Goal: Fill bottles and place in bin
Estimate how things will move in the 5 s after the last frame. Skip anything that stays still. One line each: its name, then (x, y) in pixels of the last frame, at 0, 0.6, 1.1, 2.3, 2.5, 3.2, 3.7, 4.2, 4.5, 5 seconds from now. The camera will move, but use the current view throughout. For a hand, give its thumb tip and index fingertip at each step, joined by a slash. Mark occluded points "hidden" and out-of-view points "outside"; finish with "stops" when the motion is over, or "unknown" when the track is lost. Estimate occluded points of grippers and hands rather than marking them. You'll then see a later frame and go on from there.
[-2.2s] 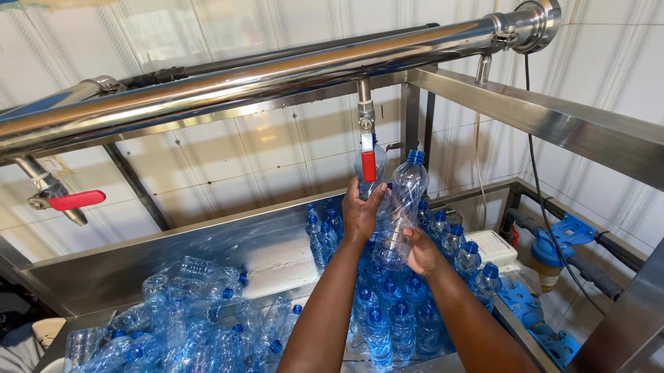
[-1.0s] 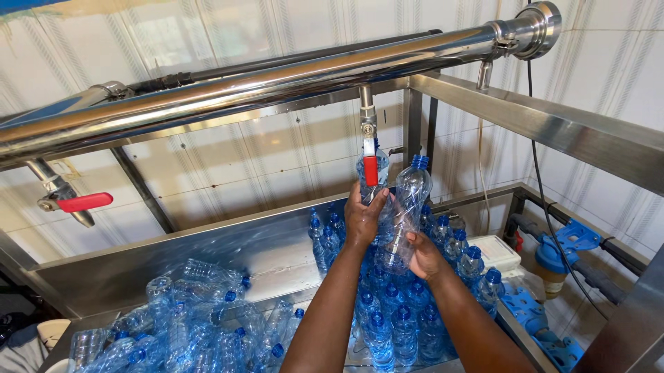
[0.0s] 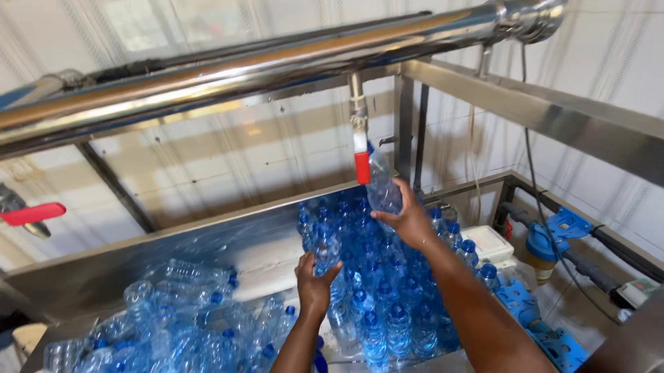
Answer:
clear blue plastic bottle: (329, 264) (343, 319) stops
clear blue plastic bottle: (382, 184) (374, 193) (374, 192) (358, 170) (358, 172) (358, 170) (359, 171) (359, 173) (360, 175) (363, 188)
clear blue plastic bottle: hidden (303, 348) (304, 343) (384, 205) (385, 206) (385, 206) (386, 207) (388, 207) (387, 209) (402, 186)
left hand: (341, 263)/(328, 252) (356, 325)/(340, 309) (310, 341)/(298, 327) (375, 180)/(347, 169) (374, 182)/(356, 172) stops
right hand: (371, 216)/(392, 181) (363, 214)/(382, 183) (362, 214)/(382, 182) (380, 230)/(376, 206) (382, 230)/(376, 206) (384, 230)/(379, 206) (384, 229)/(379, 204) (385, 229)/(379, 204) (385, 234)/(381, 207) (392, 215)/(415, 186)

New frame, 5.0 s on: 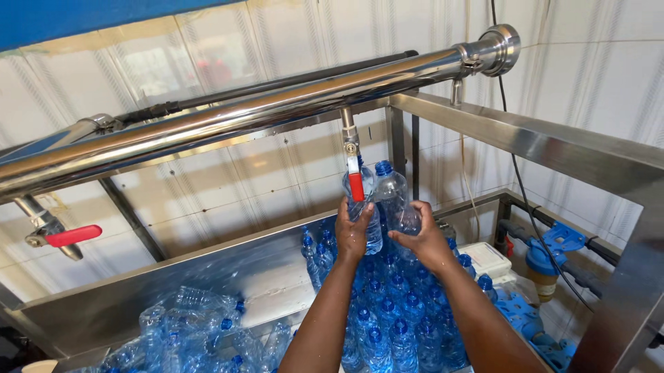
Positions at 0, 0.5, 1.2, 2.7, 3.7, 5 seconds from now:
clear blue plastic bottle: (362, 209) (339, 257) (352, 361) hidden hidden hidden
clear blue plastic bottle: (397, 205) (383, 206) (366, 213) (354, 199) (353, 199) (357, 205)
left hand: (373, 204)/(359, 195) (354, 267)/(330, 254) (367, 369)/(351, 353) (362, 208)/(334, 197) (366, 197)/(354, 194) (368, 198)/(359, 196)
right hand: (391, 234)/(412, 206) (374, 231)/(395, 201) (350, 239)/(368, 211) (382, 254)/(375, 225) (379, 248)/(374, 232) (386, 250)/(381, 236)

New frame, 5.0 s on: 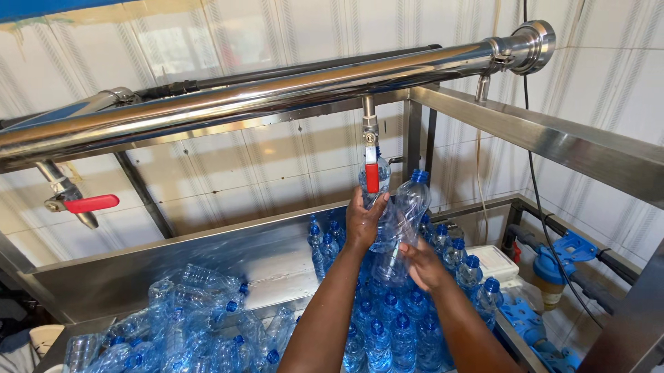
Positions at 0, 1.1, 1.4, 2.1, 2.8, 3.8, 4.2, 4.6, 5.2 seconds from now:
clear blue plastic bottle: (376, 197) (348, 221) (291, 248) (304, 256) stops
clear blue plastic bottle: (402, 228) (403, 201) (380, 202) (386, 203) (376, 207) (373, 202) (377, 198) (378, 202) (378, 205)
clear blue plastic bottle: hidden hidden hidden hidden (302, 249) (405, 227) (404, 224) (416, 229) (413, 248)
left hand: (389, 191)/(378, 187) (363, 222)/(350, 214) (303, 245)/(285, 245) (313, 296)/(299, 289) (320, 269)/(293, 246) (395, 203)/(381, 202) (394, 197)/(380, 196) (396, 186)/(376, 186) (394, 194)/(376, 185)
right hand: (402, 244)/(396, 231) (399, 225)/(415, 192) (367, 230)/(385, 198) (367, 230)/(388, 203) (362, 234)/(381, 203) (397, 255)/(396, 233) (396, 251)/(395, 232) (404, 247)/(410, 236) (403, 263)/(414, 268)

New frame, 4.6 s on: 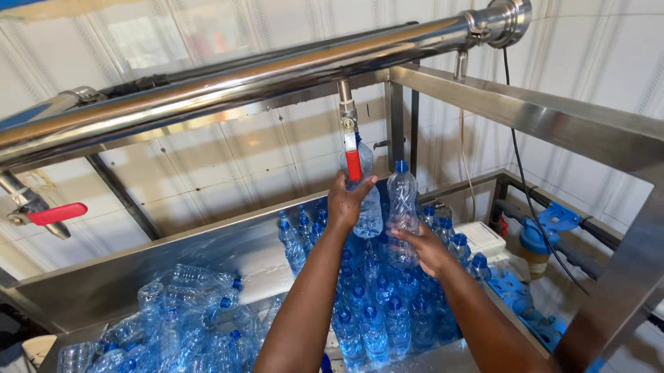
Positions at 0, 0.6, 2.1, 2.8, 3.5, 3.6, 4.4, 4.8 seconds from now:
clear blue plastic bottle: (362, 189) (360, 192) (360, 189) (303, 262) (310, 258) stops
clear blue plastic bottle: (402, 212) (400, 232) (409, 188) (369, 189) stops
left hand: (378, 172)/(360, 173) (377, 180)/(360, 172) (379, 184)/(367, 177) (307, 258)/(296, 255) (304, 300)/(284, 289) (298, 304)/(284, 292) (268, 277)/(273, 274) (294, 280)/(295, 261)
right hand: (390, 231)/(396, 220) (390, 247)/(402, 251) (401, 219)/(426, 188) (348, 216)/(378, 187) stops

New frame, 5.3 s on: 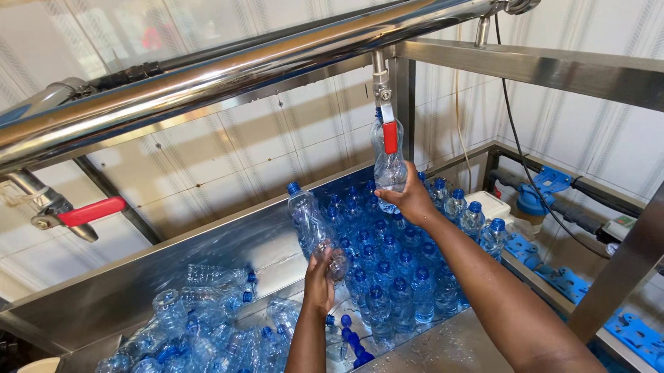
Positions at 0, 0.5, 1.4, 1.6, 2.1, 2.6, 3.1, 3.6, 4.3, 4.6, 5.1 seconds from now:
clear blue plastic bottle: (389, 164) (389, 162) (390, 164) (391, 163) (393, 161) (417, 168) (500, 264) (510, 268) (515, 260) stops
clear blue plastic bottle: (315, 230) (323, 221) (343, 212) (349, 206) (362, 186) (370, 169) (392, 154) (388, 161) (395, 163) (398, 164) (399, 166)
left hand: (334, 253)/(327, 240) (353, 249)/(338, 240) (354, 238)/(345, 225) (359, 234)/(350, 221) (368, 213)/(345, 192) (375, 195)/(354, 174) (410, 179)/(384, 158) (407, 190)/(378, 165) (389, 185)/(382, 172) (350, 249)/(349, 228) (317, 314)/(318, 306)
right hand: (375, 192)/(396, 161) (376, 192)/(397, 161) (377, 192)/(398, 160) (377, 192)/(398, 162) (379, 188)/(399, 159) (407, 200)/(432, 167) (476, 286)/(510, 265) (486, 281)/(522, 271) (405, 219)/(432, 187) (382, 194)/(400, 166) (386, 196)/(402, 169)

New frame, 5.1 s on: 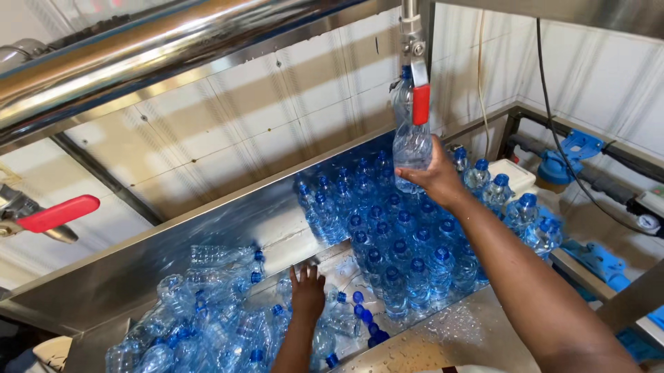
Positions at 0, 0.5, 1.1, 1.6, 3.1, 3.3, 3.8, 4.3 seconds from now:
clear blue plastic bottle: (412, 135) (410, 137) (405, 139) (404, 140) (429, 147) (469, 185) (535, 274) (557, 263)
clear blue plastic bottle: hidden (277, 298) (337, 211) (359, 195) (375, 147) (389, 143) (403, 136) (406, 135)
left hand: (321, 291)/(322, 282) (299, 299)/(289, 296) (340, 247)/(333, 225) (363, 223)/(360, 212) (381, 185)/(355, 152) (401, 173)/(374, 138) (422, 165)/(386, 132) (423, 166)/(387, 132)
right hand: (396, 170)/(414, 138) (395, 172)/(409, 135) (392, 174)/(407, 138) (392, 172)/(405, 135) (414, 188)/(442, 153) (447, 227)/(481, 192) (508, 282)/(559, 280) (517, 269)/(571, 276)

